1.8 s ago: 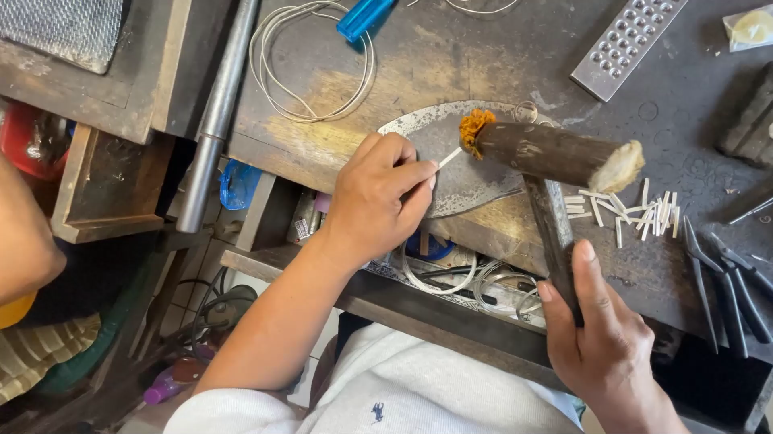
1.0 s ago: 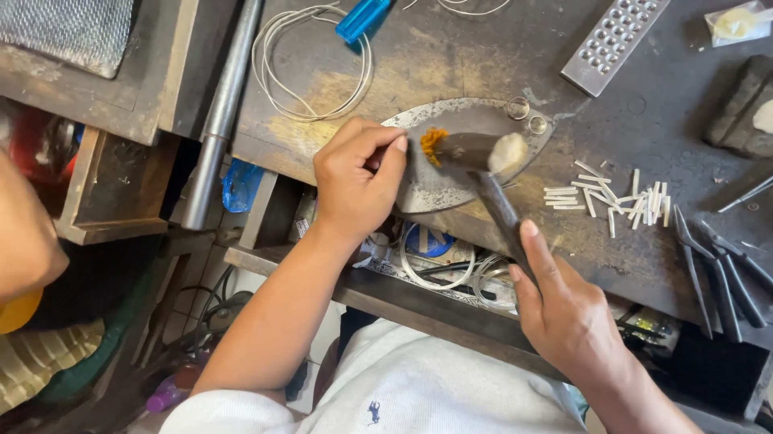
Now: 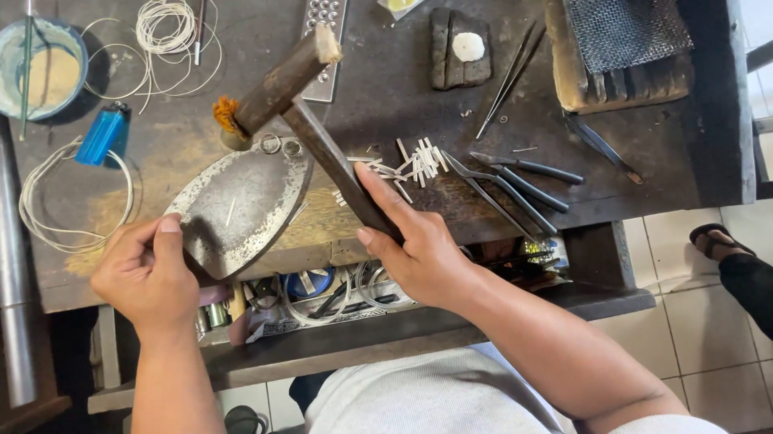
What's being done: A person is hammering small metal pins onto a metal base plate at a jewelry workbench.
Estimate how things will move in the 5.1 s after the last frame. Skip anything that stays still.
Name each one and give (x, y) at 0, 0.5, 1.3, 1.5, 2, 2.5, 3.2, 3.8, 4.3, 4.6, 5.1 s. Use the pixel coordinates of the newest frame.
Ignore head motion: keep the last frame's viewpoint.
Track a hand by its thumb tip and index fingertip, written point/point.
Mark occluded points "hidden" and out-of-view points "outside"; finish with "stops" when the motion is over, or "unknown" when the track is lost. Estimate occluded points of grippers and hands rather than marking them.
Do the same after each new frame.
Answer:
wooden hammer with orange cloth: (302, 118) (299, 120) (187, 300) (95, 288) (88, 256) (108, 251) (125, 242) (118, 263) (131, 293) (139, 312) (153, 344)
left hand: (168, 220)/(175, 223) (175, 220)/(179, 221) (204, 238)/(190, 246) (158, 242)/(153, 256) (153, 242)/(159, 258) (157, 242)/(160, 259) (157, 240)/(159, 259) (159, 244)/(160, 264) (216, 216)/(214, 231) (189, 220)/(187, 234) (152, 291)/(140, 309)
right hand: (366, 233)/(362, 166) (369, 235)/(363, 167) (338, 352)/(294, 296) (388, 252)/(371, 238) (506, 111)/(503, 112) (487, 111)/(480, 121) (419, 300)/(416, 302) (434, 291)/(426, 298) (424, 291)/(432, 305) (408, 297)/(428, 302) (418, 414)/(369, 348)

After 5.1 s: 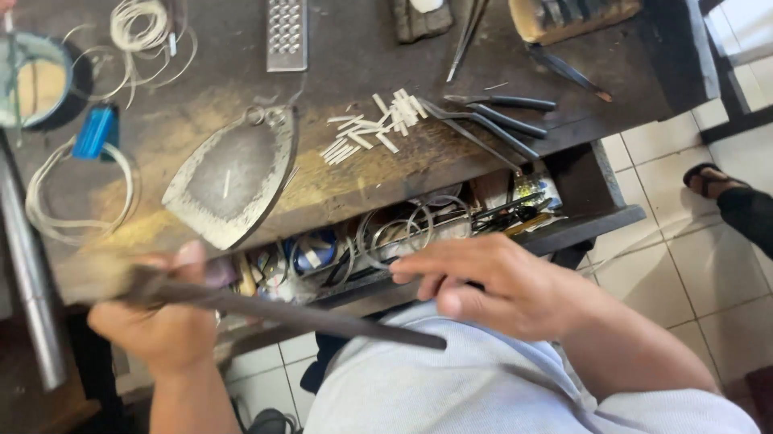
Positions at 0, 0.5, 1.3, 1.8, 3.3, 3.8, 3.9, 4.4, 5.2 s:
wooden hammer with orange cloth: (193, 295) (427, 167) (313, 167) (311, 179) (244, 105) (253, 107) (259, 96) (296, 169) (291, 166)
small flat silver pin: (226, 184) (226, 184) (226, 184) (226, 184) (301, 246) (303, 234) (295, 227) (262, 196) (259, 194)
left hand: (189, 246)/(179, 264) (239, 252)/(194, 220) (228, 220)/(209, 203) (220, 216)/(206, 208) (270, 262)/(266, 238) (267, 247)/(265, 255) (234, 215)/(243, 227) (230, 199)/(231, 205) (225, 198)/(227, 206)
right hand: (446, 304)/(394, 270) (438, 266)/(430, 236) (362, 241)/(348, 194) (359, 247)/(344, 202) (297, 232)/(291, 139) (307, 227)/(303, 139) (319, 198)/(304, 129) (368, 233)/(342, 188) (362, 227)/(336, 181)

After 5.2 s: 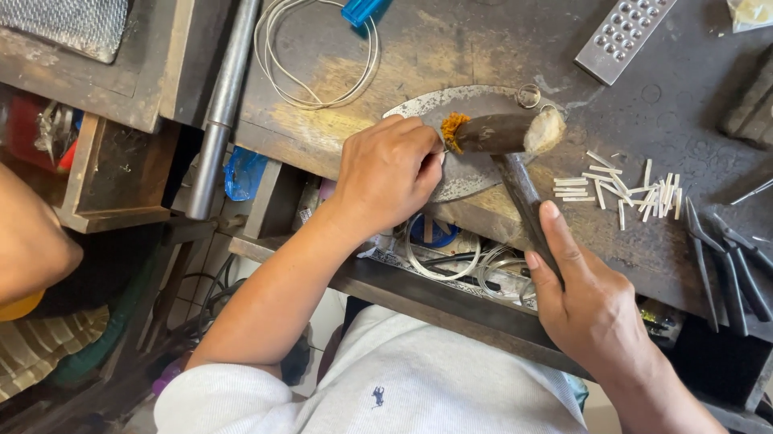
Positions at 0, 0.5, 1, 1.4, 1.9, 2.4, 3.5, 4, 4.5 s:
wooden hammer with orange cloth: (508, 159) (411, 175) (538, 121) (570, 95) (529, 150) (508, 174) (766, 87) outside outside
small flat silver pin: (442, 154) (456, 200) (471, 251) (478, 247) hidden hidden (462, 58) (456, 62) (456, 62)
left hand: (432, 152)/(426, 159) (446, 250)/(446, 252) (467, 256)/(475, 252) (471, 249)/(472, 254) (439, 158)/(442, 162) (436, 161)/(424, 174) (466, 61)/(479, 47) (587, 199)/(585, 198) (580, 186)/(579, 196)
right hand: (536, 265)/(553, 210) (457, 263)/(486, 228) (488, 255)/(574, 194) (499, 248)/(588, 174) (547, 265)/(579, 212) (537, 275)/(558, 226) (675, 219)/outside (698, 210)/outside (700, 209)/outside

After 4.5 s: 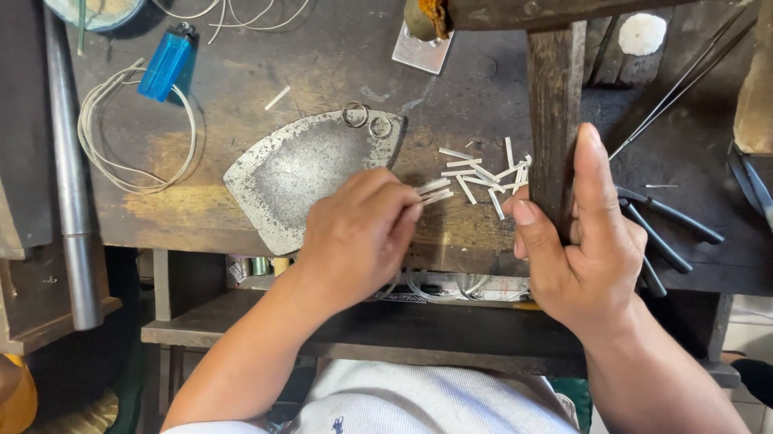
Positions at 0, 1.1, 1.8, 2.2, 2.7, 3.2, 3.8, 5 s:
wooden hammer with orange cloth: (556, 58) (387, 208) (369, 204) (365, 205) (345, 205) (348, 221) (340, 210) (324, 223)
left hand: (409, 204)/(408, 215) (179, 171)/(198, 178) (152, 171)/(182, 179) (153, 167)/(181, 185) (157, 169)/(189, 186) (155, 170)/(187, 190) (156, 169)/(185, 193) (162, 167)/(190, 187)
right hand: (523, 201)/(589, 141) (417, 304)/(425, 264) (401, 305)/(402, 269) (400, 309)/(401, 268) (391, 302)/(388, 256) (388, 307)/(379, 281) (387, 302)/(382, 260) (377, 305)/(363, 269)

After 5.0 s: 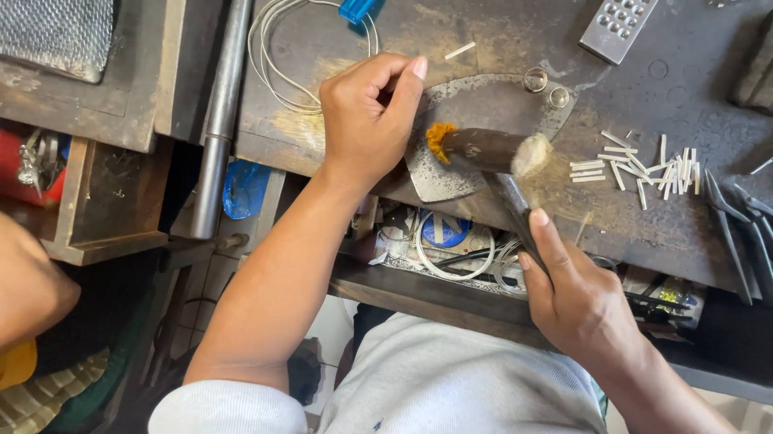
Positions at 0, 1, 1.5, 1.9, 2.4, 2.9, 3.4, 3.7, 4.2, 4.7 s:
wooden hammer with orange cloth: (495, 171) (601, 151) (539, 146) (526, 153) (522, 158) (525, 181) (707, 49) (642, 46) (606, 61) (582, 68)
small flat silver pin: hidden (471, 130) (474, 127) (474, 127) (474, 127) (474, 127) (490, 145) (508, 167) (543, 209) (531, 214)
left hand: (419, 62)/(419, 94) (474, 170)/(467, 142) (436, 118)/(436, 131) (429, 104)/(434, 116) (426, 102)/(430, 114) (434, 106)/(436, 118) (485, 215)/(480, 160) (506, 207)/(505, 198) (511, 218)/(516, 212) (500, 220)/(499, 226)
right hand: (526, 262)/(543, 218) (581, 267)/(633, 219) (545, 250)/(573, 201) (540, 249)/(565, 205) (541, 259)/(564, 210) (545, 269)/(567, 226) (636, 210)/(740, 140) (593, 207)/(662, 123) (548, 225)/(630, 127) (535, 228)/(613, 137)

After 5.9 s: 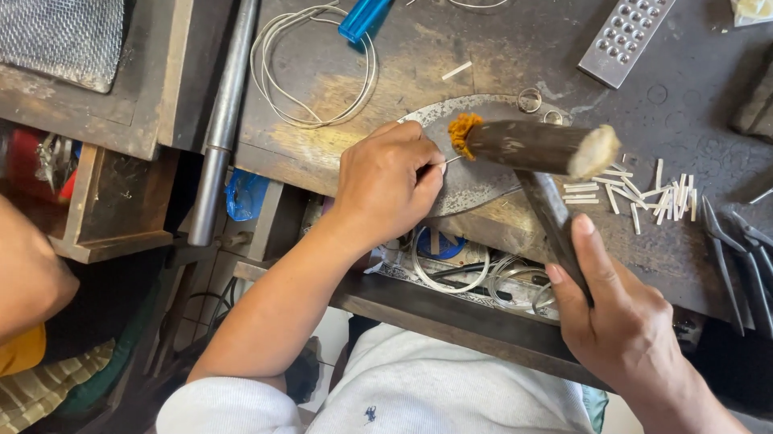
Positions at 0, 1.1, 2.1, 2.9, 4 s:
wooden hammer with orange cloth: (535, 171) (445, 163) (647, 84) (548, 183) (592, 175)
small flat silver pin: (453, 159) hidden (515, 236) (456, 164) (463, 157)
left hand: (433, 167)/(434, 170) (493, 232)/(502, 230) (499, 238)/(500, 244) (432, 166)/(420, 182) (444, 167)/(436, 172)
right hand: (559, 273)/(586, 226) (487, 248)/(532, 222) (528, 240)/(639, 170) (562, 282)/(596, 241) (582, 281)/(631, 239)

